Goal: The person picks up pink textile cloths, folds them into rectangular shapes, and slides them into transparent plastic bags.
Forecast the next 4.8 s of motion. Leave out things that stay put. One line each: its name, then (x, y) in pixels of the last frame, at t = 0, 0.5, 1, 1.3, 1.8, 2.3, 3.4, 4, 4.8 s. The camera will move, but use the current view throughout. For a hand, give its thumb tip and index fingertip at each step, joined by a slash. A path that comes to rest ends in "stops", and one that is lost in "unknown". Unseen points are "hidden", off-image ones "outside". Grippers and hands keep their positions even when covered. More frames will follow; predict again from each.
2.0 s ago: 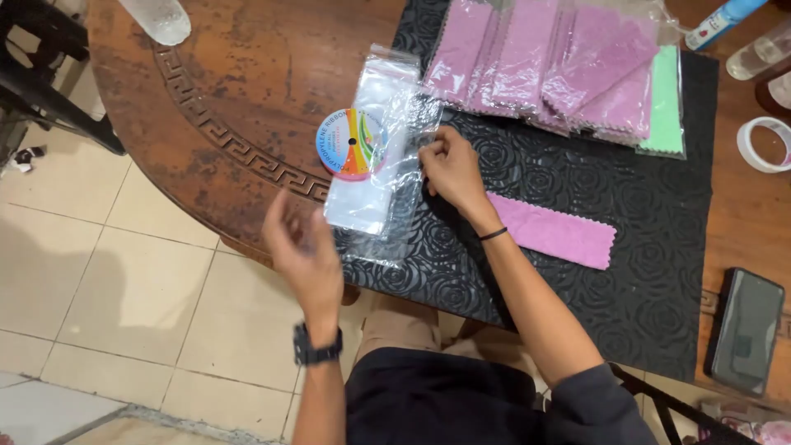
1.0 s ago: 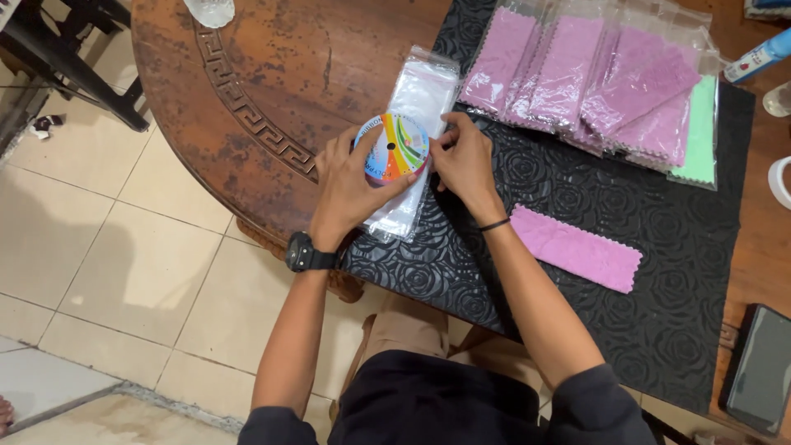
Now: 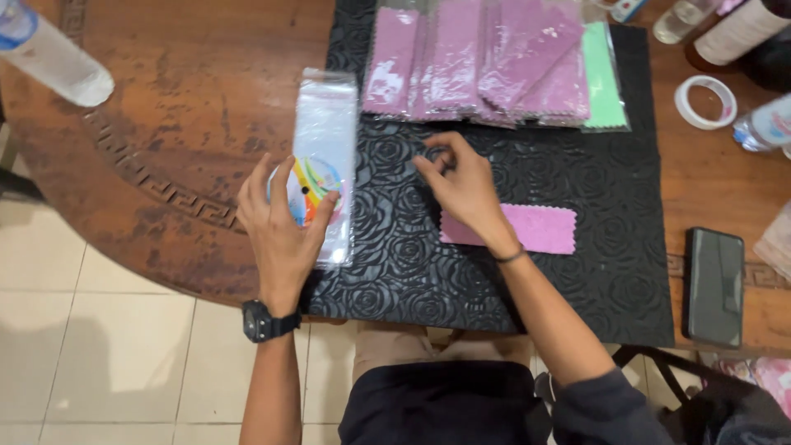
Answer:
pink cloth: (455, 52) (455, 52) (449, 49) (448, 52) (496, 135) (494, 198) (444, 220) (446, 225) (471, 225)
clear plastic bag: (456, 46) (456, 46) (451, 39) (449, 41) (509, 117) (515, 186) (471, 223) (460, 226) (440, 223)
left hand: (333, 196)/(289, 160) (447, 74)/(436, 73) (449, 59)/(423, 50) (441, 58)/(433, 40) (486, 141)/(477, 111) (477, 207)/(458, 165) (456, 227)/(457, 211) (455, 236)/(455, 221) (440, 231)/(431, 213)
right hand: (420, 161)/(428, 146) (556, 230)/(556, 217) (578, 252)/(576, 239) (573, 246)/(571, 235) (566, 171)/(544, 157) (533, 175)/(533, 165) (574, 227)/(586, 208) (540, 238)/(535, 228) (548, 227)/(547, 223)

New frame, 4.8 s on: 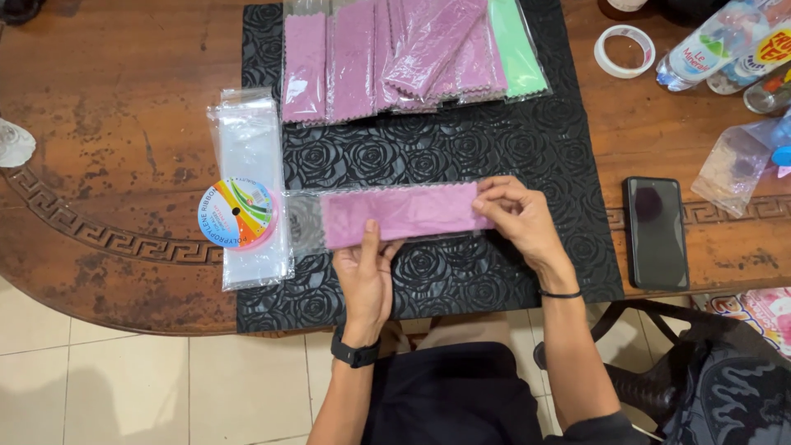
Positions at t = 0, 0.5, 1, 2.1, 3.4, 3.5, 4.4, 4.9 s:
ribbon spool with colorful label: (237, 213) (237, 213) (237, 213) (237, 213) (243, 209) (242, 208) (244, 209) (185, 207)
pink cloth: (403, 213) (438, 209) (445, 208) (455, 206) stops
clear plastic bag: (371, 216) (317, 221) (292, 226) (302, 222) (322, 228) (323, 227) (294, 187) (268, 195)
left hand: (371, 224)/(363, 207) (343, 225)/(331, 207) (294, 233)/(280, 215) (257, 269)/(264, 243) (228, 252)/(227, 226) (227, 243)/(223, 210) (254, 237)/(217, 192) (201, 240)/(140, 209)
right hand: (476, 202)/(476, 198) (504, 197)/(503, 193) (512, 198)/(513, 197) (324, 226)/(327, 209) (306, 199)/(304, 177) (304, 200)/(302, 179) (283, 161)/(288, 137) (267, 169)/(271, 137)

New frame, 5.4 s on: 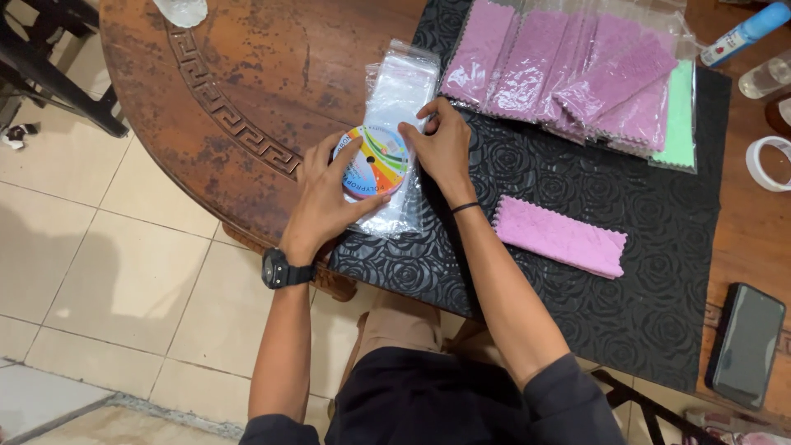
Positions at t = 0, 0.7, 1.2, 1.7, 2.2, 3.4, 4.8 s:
pink cloth: (614, 77) (614, 77) (614, 77) (605, 83) (631, 89) (515, 195) (563, 229)
clear plastic bag: (627, 67) (627, 67) (627, 67) (633, 74) (667, 80) (551, 206) (514, 206)
left hand: (389, 202)/(361, 142) (403, 177)/(377, 131) (552, 212)/(552, 178) (569, 217)/(565, 194) (601, 208)/(593, 196) (526, 207)/(529, 195) (528, 208)/(519, 190)
right hand: (402, 128)/(420, 119) (423, 122)/(430, 128) (652, 96)/(649, 105) (649, 75)/(669, 111) (690, 82)/(706, 77) (635, 242)/(639, 229) (632, 254)/(640, 241)

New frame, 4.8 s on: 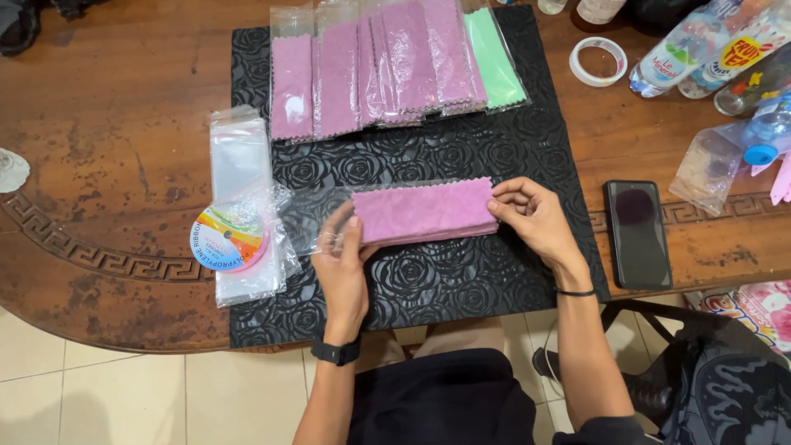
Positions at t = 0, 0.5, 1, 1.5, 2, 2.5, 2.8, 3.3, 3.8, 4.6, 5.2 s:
ribbon spool with colorful label: (229, 237) (229, 237) (229, 237) (229, 237) (229, 237) (229, 237) (229, 237) (229, 237) (229, 237) (226, 231) (214, 228)
clear plastic bag: (352, 218) (310, 231) (271, 240) (280, 263) (289, 264) (283, 263) (278, 263) (302, 252) (269, 278) (273, 258) (243, 177)
left hand: (356, 217)/(350, 201) (303, 232)/(299, 216) (225, 263)/(219, 250) (258, 276)/(248, 261) (250, 314)/(236, 290) (228, 354)/(275, 299) (239, 352)/(253, 317) (219, 320)/(204, 288) (232, 263)/(225, 256) (236, 274)/(200, 230) (231, 251)/(188, 221)
right hand: (488, 205)/(492, 190) (494, 211)/(496, 194) (452, 238)/(451, 233) (316, 251)/(304, 222) (306, 225)/(299, 200) (309, 210)/(303, 193) (302, 200)/(297, 184) (264, 205)/(252, 189) (259, 253)/(261, 205) (243, 221)/(225, 201) (232, 139)/(223, 123)

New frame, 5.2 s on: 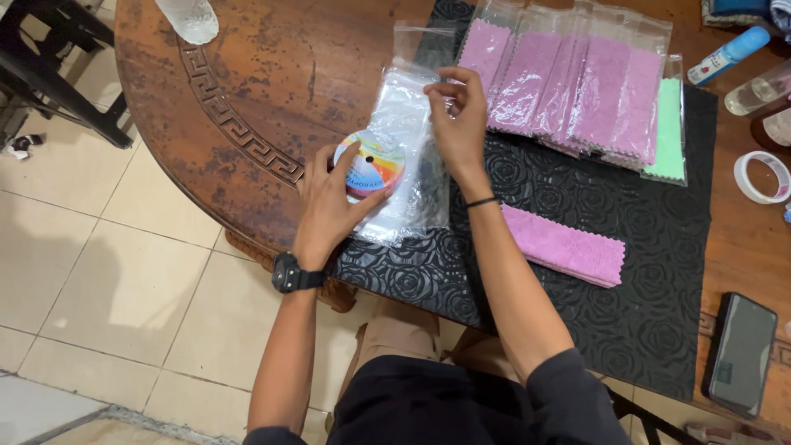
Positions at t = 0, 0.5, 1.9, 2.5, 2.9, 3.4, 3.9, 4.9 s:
ribbon spool with colorful label: (370, 162) (364, 127) (387, 161) stops
clear plastic bag: (418, 130) (404, 166) (396, 158) stops
pink cloth: (599, 90) (599, 90) (599, 90) (599, 90) (605, 89) (640, 127) (600, 200) (518, 197)
clear plastic bag: (603, 78) (603, 78) (603, 78) (603, 78) (610, 74) (656, 111) (623, 197) (543, 202)
left hand: (388, 191)/(359, 146) (382, 138)/(352, 126) (451, 158)/(437, 126) (606, 110)/(572, 102) (597, 114)/(584, 102) (624, 137)/(624, 104) (576, 205)/(566, 160) (527, 210)/(528, 204)
right hand: (434, 92)/(440, 75) (424, 146)/(439, 125) (594, 213)/(595, 194) (658, 307)/(654, 288) (665, 305)/(661, 286) (686, 195)/(666, 179) (645, 201)/(649, 188) (696, 254)/(721, 243)

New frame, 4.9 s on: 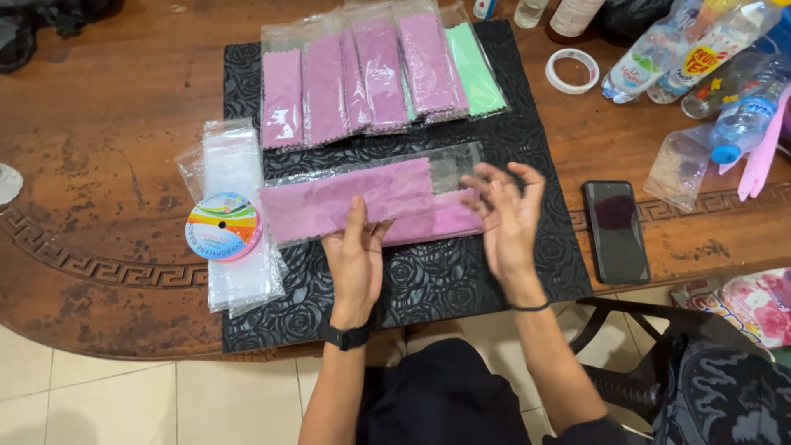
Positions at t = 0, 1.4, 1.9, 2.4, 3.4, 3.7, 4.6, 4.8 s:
pink cloth: (346, 201) (360, 209) (372, 179) (347, 200) (395, 200) (411, 207) stops
clear plastic bag: (371, 195) (380, 210) (390, 185) (370, 199) (333, 209) (298, 218) (239, 244) (238, 247)
left hand: (360, 209)/(359, 203) (373, 215)/(364, 196) (370, 198)/(371, 179) (355, 195)/(325, 167) (336, 203)/(306, 180) (322, 212)/(293, 190) (225, 239)/(214, 226) (224, 245)/(213, 232)
right hand: (497, 183)/(514, 162) (520, 236)/(473, 159) (443, 200)/(445, 195) (470, 192)/(466, 187) (463, 186)/(463, 184) (475, 193)/(473, 187) (399, 250)/(397, 216) (379, 256)/(376, 231)

